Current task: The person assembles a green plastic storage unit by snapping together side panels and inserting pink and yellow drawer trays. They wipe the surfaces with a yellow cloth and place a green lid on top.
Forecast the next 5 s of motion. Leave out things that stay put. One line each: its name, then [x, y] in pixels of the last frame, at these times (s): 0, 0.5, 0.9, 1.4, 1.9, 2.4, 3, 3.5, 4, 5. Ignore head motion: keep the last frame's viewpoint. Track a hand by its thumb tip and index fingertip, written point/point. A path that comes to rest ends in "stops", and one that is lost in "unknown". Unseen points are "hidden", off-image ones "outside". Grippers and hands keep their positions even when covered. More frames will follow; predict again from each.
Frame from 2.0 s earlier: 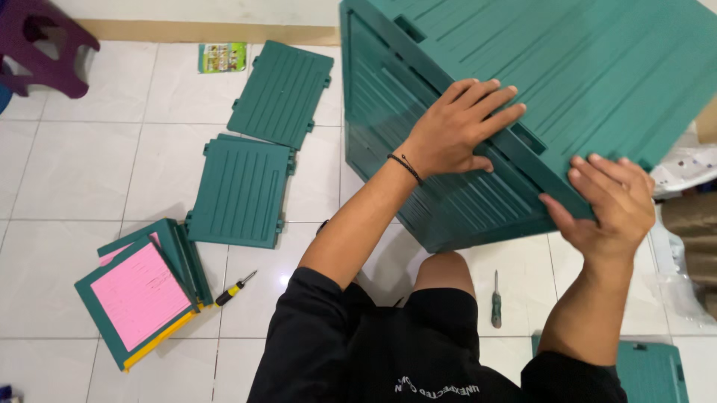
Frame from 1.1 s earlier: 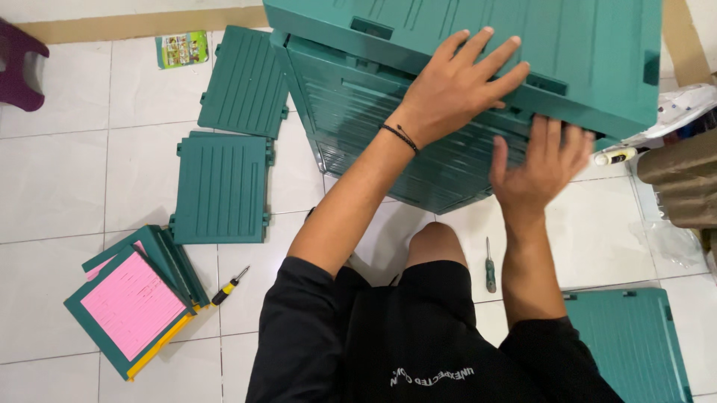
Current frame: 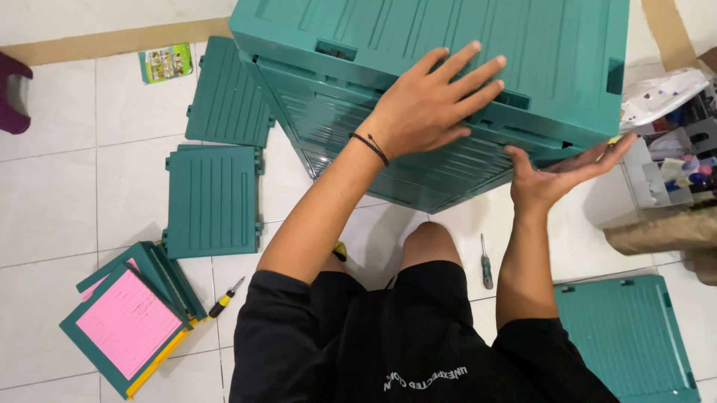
green plastic storage cabinet: [431, 90] [421, 87] [421, 89] [430, 78] [419, 73] [419, 75] [393, 74] [405, 66] [455, 60] [448, 35]
left hand: [460, 129]/[495, 84] [457, 134]/[477, 100] [456, 133]/[490, 79] [334, 116]/[323, 36] [356, 109]/[345, 53] [350, 132]/[341, 63] [341, 131]/[292, 77] [350, 131]/[294, 84] [423, 143]/[413, 87] [514, 107]/[518, 60]
right hand: [509, 150]/[617, 143] [514, 148]/[575, 130] [492, 147]/[563, 112] [455, 128]/[485, 94] [474, 118]/[509, 77] [378, 120]/[395, 76] [380, 121]/[395, 85] [373, 123]/[400, 84] [517, 110]/[560, 73] [618, 113]/[613, 80]

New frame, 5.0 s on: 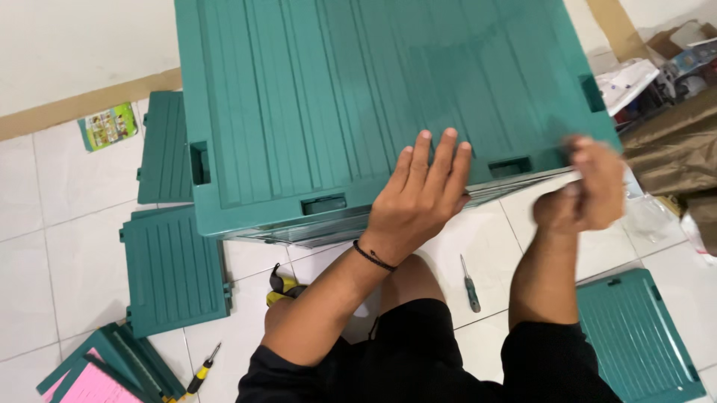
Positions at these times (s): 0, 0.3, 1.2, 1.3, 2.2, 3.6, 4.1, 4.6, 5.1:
green plastic storage cabinet: [387, 118] [388, 127] [378, 114] [383, 122] [360, 130] [337, 124] [379, 121] [414, 137] [414, 147]
left hand: [467, 189]/[463, 143] [510, 172]/[525, 137] [505, 165]/[516, 128] [497, 175]/[513, 136] [290, 207]/[254, 171] [351, 235]/[332, 168] [389, 206]/[381, 147] [380, 161]/[370, 119] [385, 173]/[372, 127]
right hand: [574, 193]/[564, 149] [645, 179]/[607, 150] [669, 149]/[611, 148] [673, 149]/[615, 146] [349, 183]/[347, 166] [359, 221]/[380, 213] [439, 206]/[472, 189] [432, 182]/[461, 150] [395, 178]/[423, 139]

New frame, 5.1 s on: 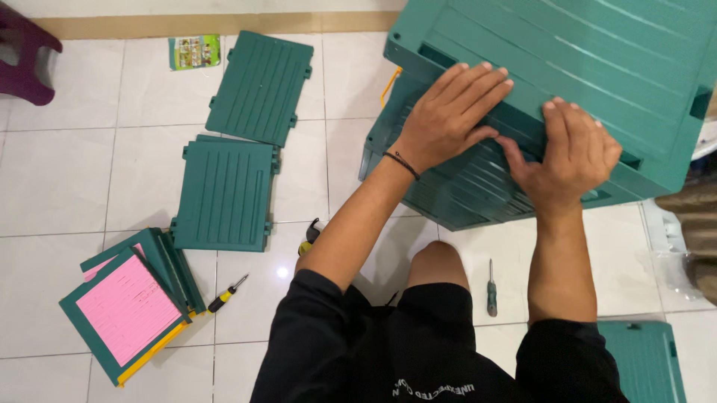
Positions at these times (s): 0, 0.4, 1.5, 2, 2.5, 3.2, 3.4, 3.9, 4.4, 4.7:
green plastic storage cabinet: [538, 112] [541, 106] [541, 75] [523, 81] [519, 92] [481, 78] [481, 75] [464, 74] [451, 54] [441, 66]
left hand: [495, 133]/[510, 80] [438, 131]/[455, 75] [502, 189]/[524, 141] [481, 68]/[501, 49] [506, 80]/[511, 67] [347, 105]/[339, 48] [339, 90]/[336, 42] [376, 132]/[379, 115] [433, 71]/[441, 24] [442, 93]/[454, 56]
right hand: [503, 140]/[548, 108] [511, 158]/[563, 122] [578, 141]/[572, 132] [526, 193]/[542, 172] [586, 159]/[598, 164] [648, 70]/[640, 66] [547, 80]/[543, 68] [576, 80]/[559, 75] [419, 118]/[411, 64] [443, 139]/[423, 84]

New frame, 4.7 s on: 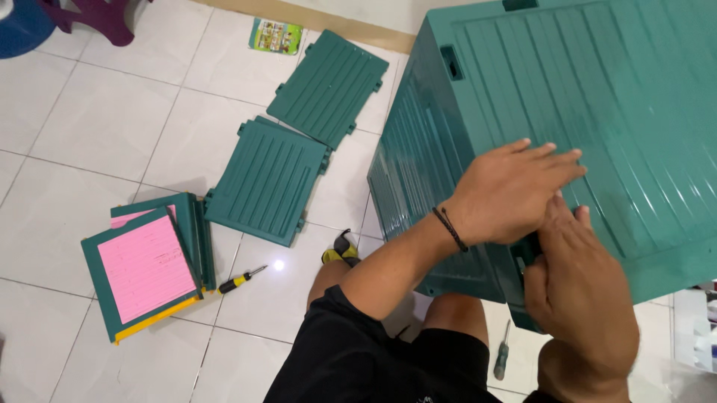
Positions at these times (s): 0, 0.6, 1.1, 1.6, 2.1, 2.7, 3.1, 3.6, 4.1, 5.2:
green plastic storage cabinet: [543, 157] [549, 149] [471, 171] [448, 168] [427, 189] [420, 178] stops
pink door panel with yellow handle: [146, 271] [146, 271] [146, 271] [146, 271] [146, 271] [131, 274] [148, 270] [296, 249] [425, 289] [482, 318]
left hand: [549, 198]/[577, 168] [541, 263]/[554, 210] [493, 246]/[518, 257] [415, 196]/[400, 163] [252, 306]/[244, 294] [153, 302]/[167, 302] [168, 309]/[172, 309] [293, 332]/[289, 325] [348, 341]/[333, 316] [442, 335]/[429, 285]
right hand: [543, 255]/[544, 194] [614, 235]/[593, 219] [588, 237]/[568, 224] [516, 196]/[514, 200] [503, 249]/[509, 240] [449, 317]/[452, 307] [423, 303]/[425, 292] [393, 318]/[391, 291] [495, 325]/[507, 299] [533, 332]/[538, 316]

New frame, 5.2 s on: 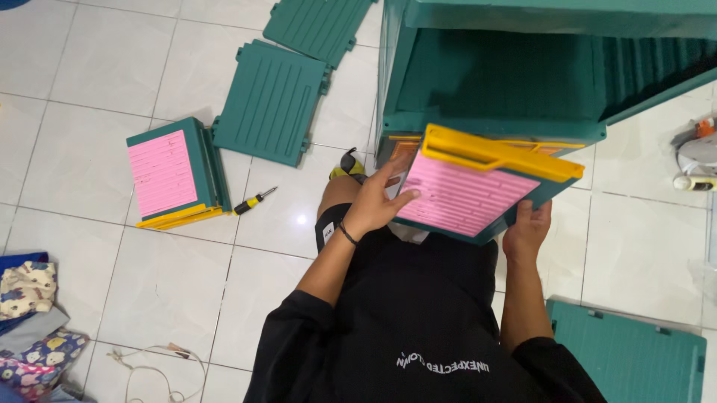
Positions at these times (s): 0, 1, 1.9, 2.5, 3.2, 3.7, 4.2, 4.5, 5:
green plastic storage cabinet: [521, 73] [521, 73] [569, 29] [508, 64] [492, 69] stops
pink door panel with yellow handle: [473, 193] [482, 172] [505, 126] [625, 180] outside outside outside outside [624, 112]
left hand: [421, 194]/[406, 146] [424, 209]/[420, 177] [396, 167]/[385, 148] [444, 184]/[432, 165] [484, 182]/[475, 163] [485, 178]/[476, 161] [488, 163]/[475, 148] [483, 156]/[474, 141] [463, 181]/[455, 144]
right hand: [524, 196]/[532, 182] [535, 190]/[532, 174] [586, 137]/[612, 127] [538, 179]/[548, 173] [550, 192]/[560, 181] [557, 191]/[569, 179] [538, 194]/[555, 177] [522, 199]/[538, 184] [528, 196]/[537, 187]

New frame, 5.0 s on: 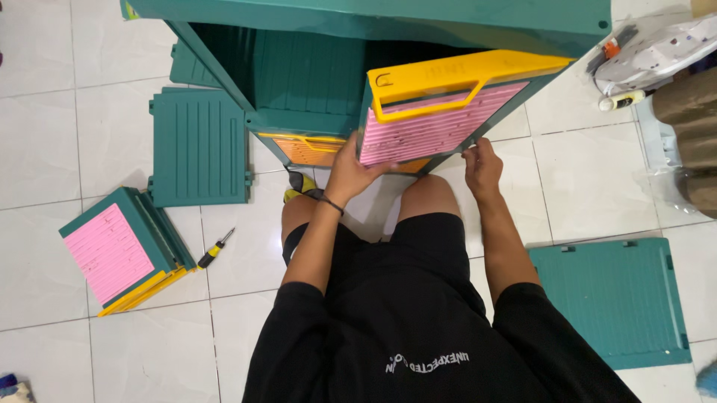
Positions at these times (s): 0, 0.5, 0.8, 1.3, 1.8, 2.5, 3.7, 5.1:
green plastic storage cabinet: [356, 62] [356, 62] [356, 62] [356, 62] [356, 62] [356, 62] [381, 52] [371, 58]
pink door panel with yellow handle: [448, 114] [450, 115] [470, 107] [467, 103] [456, 105] [449, 107] [441, 123] [449, 116]
left hand: [396, 163]/[377, 131] [394, 165]/[384, 143] [402, 158]/[393, 141] [406, 154]/[399, 132] [401, 152]/[395, 133] [398, 155]/[393, 136] [393, 162]/[388, 144] [405, 136]/[388, 118]
right hand: [467, 150]/[472, 139] [463, 144]/[465, 138] [471, 143]/[472, 134] [474, 140]/[483, 123] [473, 143]/[477, 128] [611, 63]/[650, 12] [588, 73]/[612, 20] [572, 71]/[613, 22]

